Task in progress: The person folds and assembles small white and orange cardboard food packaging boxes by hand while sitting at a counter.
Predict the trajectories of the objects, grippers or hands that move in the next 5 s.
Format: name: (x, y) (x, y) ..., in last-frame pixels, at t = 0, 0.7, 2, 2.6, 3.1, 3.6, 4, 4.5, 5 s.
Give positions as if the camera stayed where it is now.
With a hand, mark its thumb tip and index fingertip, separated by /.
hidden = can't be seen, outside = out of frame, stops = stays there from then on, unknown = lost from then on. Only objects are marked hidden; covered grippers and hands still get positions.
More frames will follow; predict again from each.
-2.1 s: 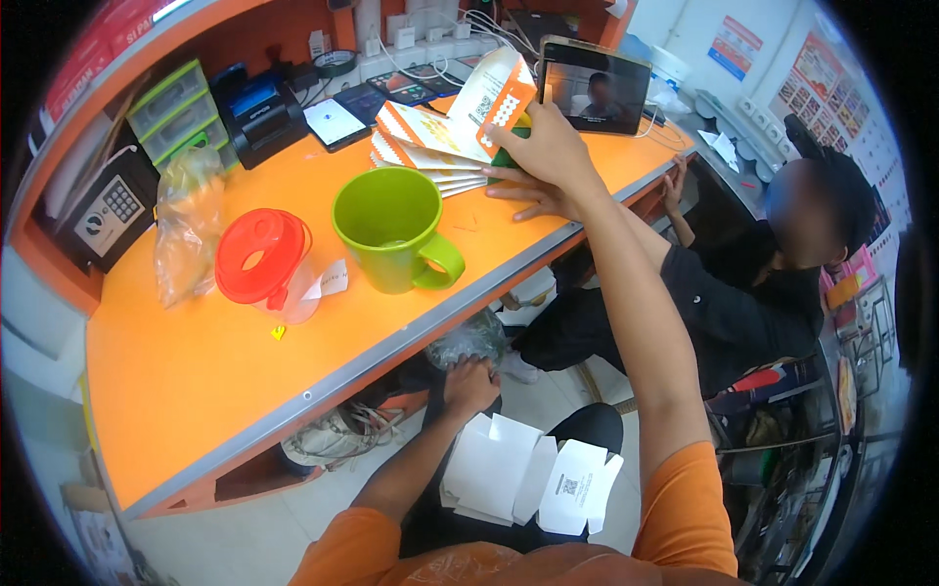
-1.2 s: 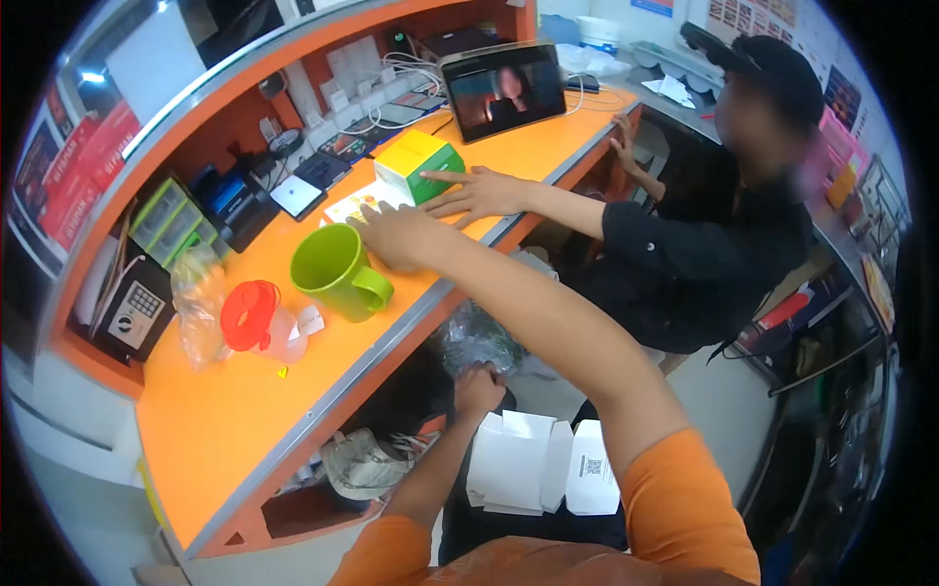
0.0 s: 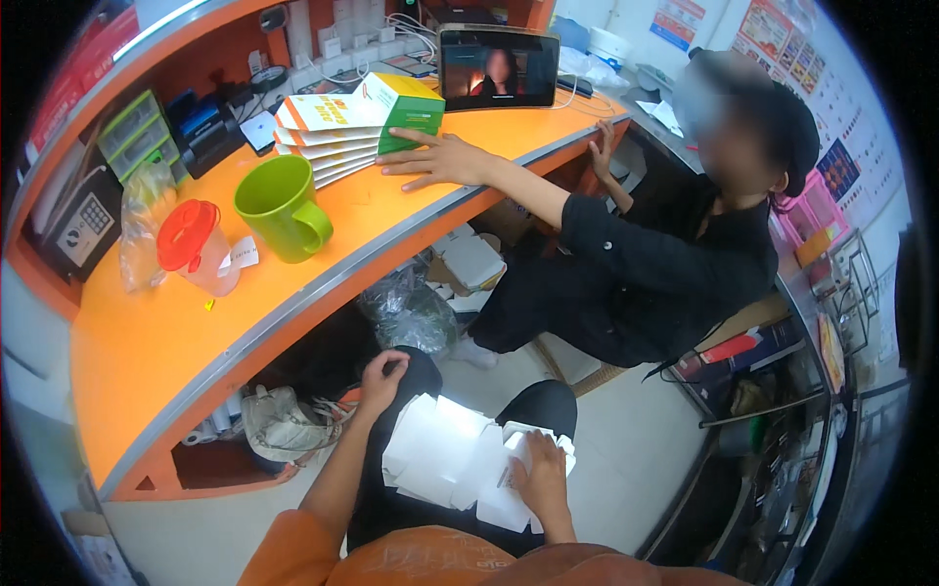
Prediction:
printed cardboard food box blank: (469, 459) (484, 469) (495, 414) (470, 391) (483, 413) (504, 394) (475, 347) (482, 388) (483, 393)
left hand: (406, 362)/(406, 359) (466, 411)/(468, 403) (407, 370)/(464, 380) (446, 368)/(453, 351) (438, 389)/(437, 381) (478, 442)/(464, 412) (494, 419)/(505, 376) (521, 461)/(499, 367) (484, 423)/(478, 399)
right hand: (514, 463)/(529, 437) (546, 457)/(544, 454) (499, 458)/(493, 462) (535, 451)/(502, 413) (476, 451)/(471, 429) (498, 421)/(494, 418) (501, 412)/(492, 393) (528, 414)/(525, 377) (535, 431)/(532, 419)

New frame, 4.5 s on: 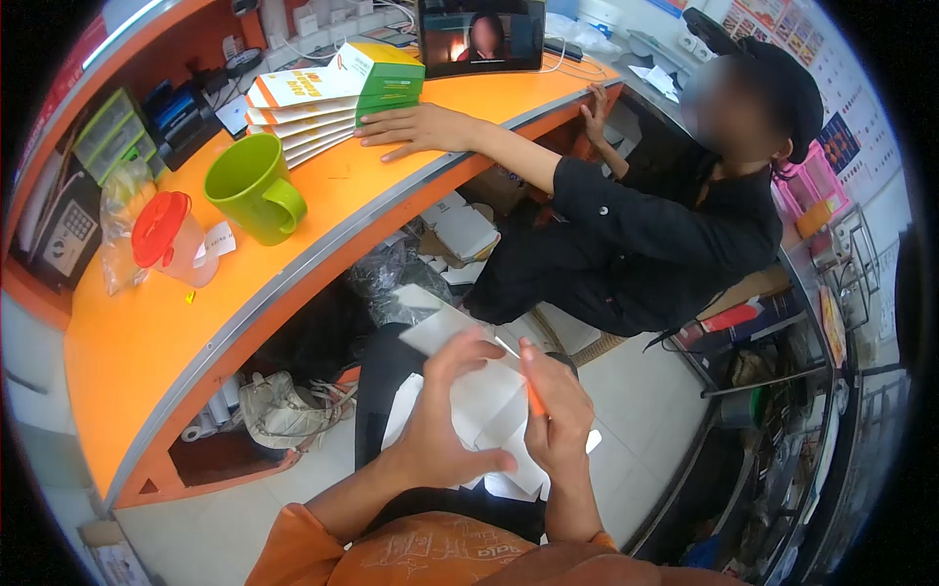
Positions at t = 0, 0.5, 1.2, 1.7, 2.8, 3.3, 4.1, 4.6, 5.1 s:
printed cardboard food box blank: (477, 366) (479, 372) (464, 376) (485, 369) (482, 399) (472, 398) (501, 407) (511, 401) (532, 393)
left hand: (520, 445)/(493, 344) (480, 404)/(471, 379) (510, 428)/(503, 405) (502, 428)/(498, 406) (432, 403)/(431, 396) (445, 400)/(451, 333) (495, 479)/(529, 405) (489, 425)/(529, 393) (504, 407)/(508, 394)
right hand: (527, 392)/(523, 353) (535, 411)/(531, 398) (514, 431)/(519, 415) (498, 436)/(514, 424) (533, 390)/(539, 338) (488, 468)/(495, 458) (487, 448)/(506, 448) (550, 405)/(550, 410) (558, 402)/(573, 398)

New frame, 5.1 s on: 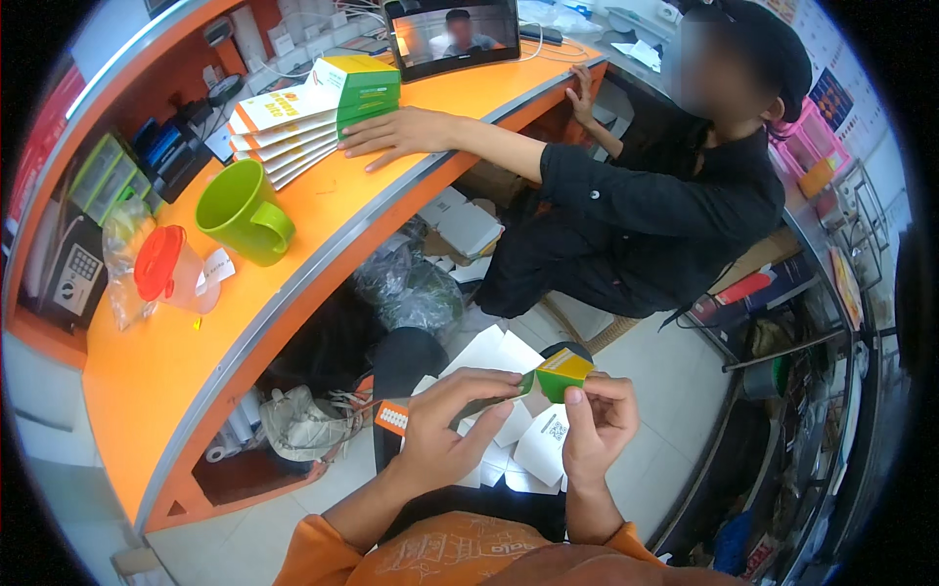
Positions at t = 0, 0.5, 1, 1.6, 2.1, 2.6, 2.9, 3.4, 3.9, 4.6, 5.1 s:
printed cardboard food box blank: (536, 387) (563, 395) (554, 398) (569, 384) (532, 369) (497, 402) (529, 403) (478, 431) (504, 413) (458, 379) (456, 348)
left hand: (507, 404)/(510, 390) (509, 420)/(513, 411) (498, 420)/(504, 408) (520, 425)/(522, 408) (531, 429)/(516, 423) (556, 470)/(570, 440) (541, 453)/(532, 444) (446, 356)/(453, 375) (468, 402)/(489, 360) (505, 391)/(504, 387) (484, 377)/(458, 344)
right hand: (564, 394)/(579, 388) (517, 429)/(539, 418) (502, 427)/(519, 393) (528, 431)/(546, 407) (523, 409)/(525, 383) (539, 440)/(519, 387) (533, 428)/(514, 383) (527, 411)/(504, 389) (576, 399)/(552, 389) (533, 408)/(512, 375) (522, 401)/(495, 371)

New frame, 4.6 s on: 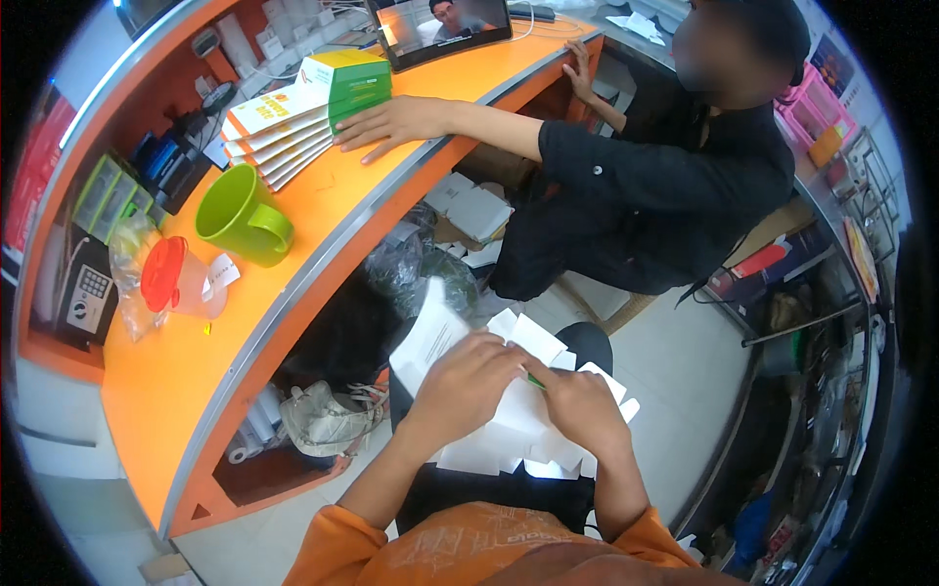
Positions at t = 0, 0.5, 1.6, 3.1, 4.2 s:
printed cardboard food box blank: (469, 366) (465, 336) (430, 399) (482, 387) (566, 365)
left hand: (517, 377)/(516, 373) (495, 363)/(467, 332) (501, 404)/(469, 358) (462, 357)/(484, 346) (516, 394)/(523, 361)
right hand: (548, 393)/(525, 360) (535, 386)/(505, 358) (519, 402)/(525, 393) (502, 435)/(502, 420) (558, 359)/(556, 356)

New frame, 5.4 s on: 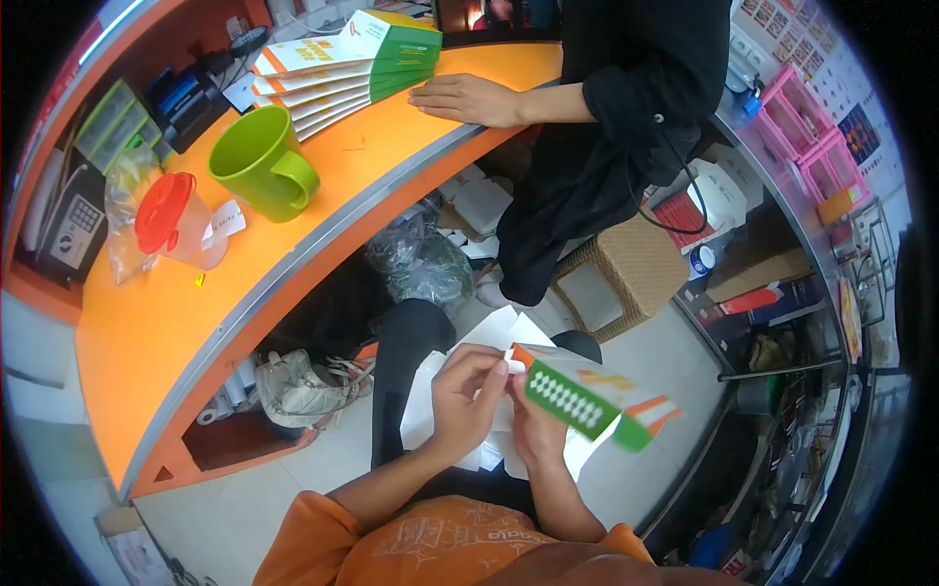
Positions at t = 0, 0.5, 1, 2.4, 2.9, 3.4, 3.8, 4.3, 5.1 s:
printed cardboard food box blank: (580, 393) (582, 396) (583, 382) (557, 400) (559, 409) (515, 361) (520, 361) (500, 390) (488, 383)
left hand: (499, 366)/(506, 364) (499, 367)/(495, 367) (506, 370)/(495, 379) (537, 421)/(540, 416) (525, 409)/(518, 407) (466, 341)/(491, 334) (447, 358)/(477, 340) (479, 360)/(489, 368) (459, 349)/(450, 308)
right hand: (516, 376)/(522, 353) (508, 382)/(516, 371) (507, 384)/(523, 358) (577, 373)/(544, 353) (580, 378)/(543, 363) (549, 374)/(537, 358) (559, 357)/(525, 357) (562, 378)/(533, 370) (537, 359)/(549, 316)

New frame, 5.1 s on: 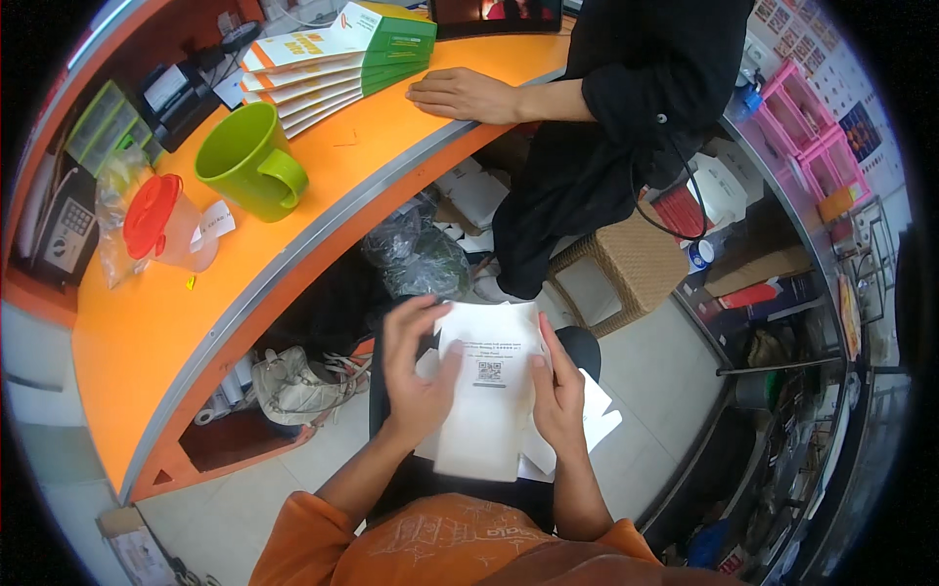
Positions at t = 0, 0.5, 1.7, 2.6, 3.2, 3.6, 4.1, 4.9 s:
printed cardboard food box blank: (487, 384) (506, 398) (485, 397) (491, 427) (486, 441) (501, 407) (501, 400) (488, 397)
left hand: (457, 349)/(448, 307) (479, 364)/(483, 353) (522, 405)/(508, 383) (512, 384)/(517, 365) (498, 373)/(492, 372) (435, 336)/(425, 320) (454, 343)/(481, 327) (499, 387)/(506, 311)
right hand: (537, 358)/(549, 315) (529, 386)/(525, 371) (532, 409)/(532, 393) (506, 399)/(508, 377) (500, 399)/(505, 406) (527, 383)/(532, 405) (540, 367)/(525, 374) (550, 365)/(564, 345)

